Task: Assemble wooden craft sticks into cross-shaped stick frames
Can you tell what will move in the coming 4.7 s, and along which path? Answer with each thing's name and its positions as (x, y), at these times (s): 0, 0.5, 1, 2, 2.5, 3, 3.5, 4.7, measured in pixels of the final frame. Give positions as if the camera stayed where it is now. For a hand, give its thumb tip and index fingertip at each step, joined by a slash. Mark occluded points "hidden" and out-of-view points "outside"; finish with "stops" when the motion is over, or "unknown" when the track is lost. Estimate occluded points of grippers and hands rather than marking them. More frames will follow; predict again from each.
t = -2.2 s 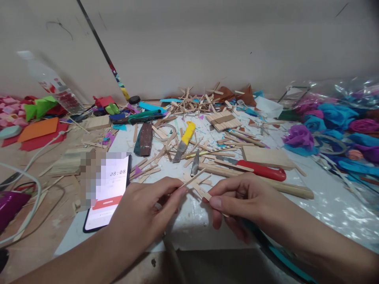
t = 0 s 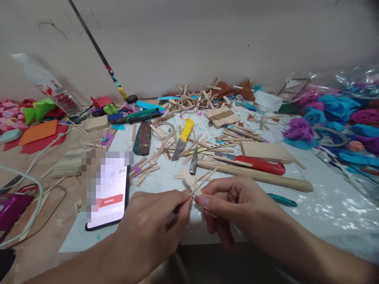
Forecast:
wooden craft stick cross frame: (196, 189) (196, 191) (197, 189) (194, 186) (189, 195) (156, 158) (158, 159) (186, 184)
flat craft stick with thin crosspiece: (196, 181) (196, 181) (196, 181) (196, 181) (196, 181) (194, 185) (189, 208) (190, 227)
left hand: (187, 201)/(192, 207) (188, 202)/(192, 211) (188, 200)/(191, 210) (188, 203)/(185, 205) (187, 185)/(187, 196) (153, 152)/(156, 158) (153, 153)/(156, 159) (181, 178)/(180, 181)
right hand: (192, 201)/(201, 216) (190, 207)/(208, 231) (196, 202)/(209, 224) (196, 198)/(206, 222) (202, 193)/(212, 218) (213, 179)/(203, 180) (206, 195)/(202, 200) (201, 180)/(204, 187)

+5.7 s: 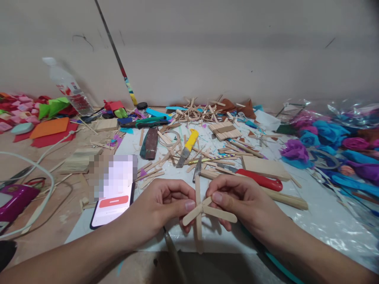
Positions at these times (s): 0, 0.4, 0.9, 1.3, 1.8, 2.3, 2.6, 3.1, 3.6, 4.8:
wooden craft stick cross frame: (200, 208) (200, 203) (198, 195) (202, 205) (203, 211) (204, 214) (195, 196) (199, 209) (198, 204) (201, 204)
left hand: (207, 203)/(199, 210) (201, 198)/(196, 204) (198, 198)/(196, 203) (203, 205)/(197, 214) (213, 212)/(199, 218) (207, 223)/(200, 217) (194, 197)/(193, 203) (197, 212)/(199, 221) (195, 205)/(199, 212) (199, 205)/(199, 208)
right hand: (207, 193)/(208, 199) (204, 194)/(203, 198) (200, 201)/(197, 204) (196, 212)/(202, 229) (194, 218)/(200, 236) (195, 214)/(197, 219) (205, 195)/(201, 195) (199, 212)/(197, 226) (200, 206)/(198, 220) (202, 205)/(201, 214)

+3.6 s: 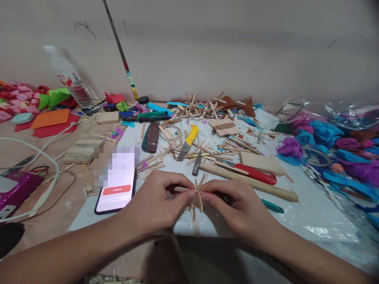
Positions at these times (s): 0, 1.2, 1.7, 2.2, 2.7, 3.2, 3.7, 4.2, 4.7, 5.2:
wooden craft stick cross frame: (198, 193) (200, 193) (196, 185) (194, 184) (191, 182) (188, 183) (193, 212) stops
wooden craft stick star frame: hidden hidden (219, 110) (228, 100) (232, 170) (219, 178) (213, 183) (195, 201) (195, 202) (199, 196)
left hand: (195, 194)/(199, 200) (198, 193)/(199, 196) (193, 186)/(193, 188) unknown
right hand: (199, 195)/(197, 207) (202, 194)/(200, 203) (212, 115)/(213, 109) (225, 99)/(225, 97) (236, 163)/(225, 165) (223, 177)/(207, 170) (216, 182)/(206, 179) (198, 199)/(199, 213) (199, 201)/(199, 214) (201, 191)/(201, 202)

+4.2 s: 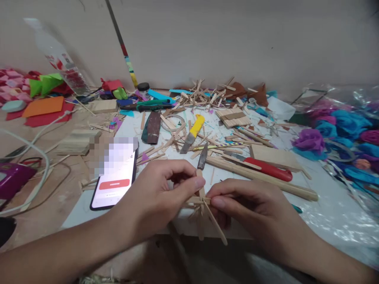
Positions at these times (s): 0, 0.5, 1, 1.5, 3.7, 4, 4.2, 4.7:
wooden craft stick star frame: (203, 200) (203, 201) (207, 195) (212, 191) hidden hidden hidden hidden
wooden craft stick star frame: hidden hidden hidden hidden (217, 96) (230, 116) (217, 179) (210, 181)
left hand: (204, 181)/(200, 197) (205, 183)/(201, 199) (206, 183)/(205, 191) (202, 188)/(200, 206) unknown
right hand: (207, 198)/(207, 214) (207, 200)/(207, 215) (211, 190)/(210, 201) (218, 185)/(217, 197) (215, 100)/(217, 92) (240, 123)/(228, 119) (241, 187)/(227, 179) (213, 185)/(208, 205)

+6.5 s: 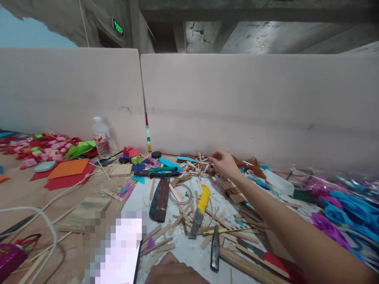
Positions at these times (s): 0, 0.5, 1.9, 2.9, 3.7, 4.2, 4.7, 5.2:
craft stick frame with white tape: (208, 163) (221, 226) outside outside outside outside outside outside
right hand: (206, 156)/(207, 151) (235, 218)/(237, 219) outside outside outside outside outside outside

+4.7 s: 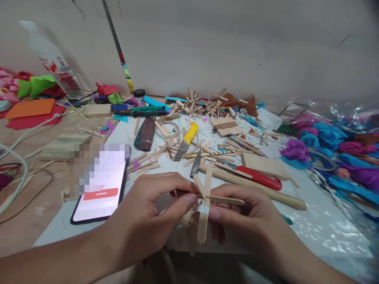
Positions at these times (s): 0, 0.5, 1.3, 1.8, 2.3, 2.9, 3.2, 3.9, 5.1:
left hand: (193, 195)/(203, 208) (197, 205)/(208, 216) (196, 207)/(207, 217) (199, 208)/(206, 232) (199, 209)/(207, 231) (198, 210)/(208, 230) (198, 210)/(209, 227) (198, 208)/(206, 231) (197, 208)/(207, 230)
right hand: (200, 211)/(201, 213) (201, 210)/(198, 211) (200, 212)/(196, 208) (200, 212)/(196, 215) (199, 212)/(195, 215) (199, 213)/(194, 215) (200, 211)/(193, 211) (200, 212)/(195, 216) (202, 214)/(196, 212)

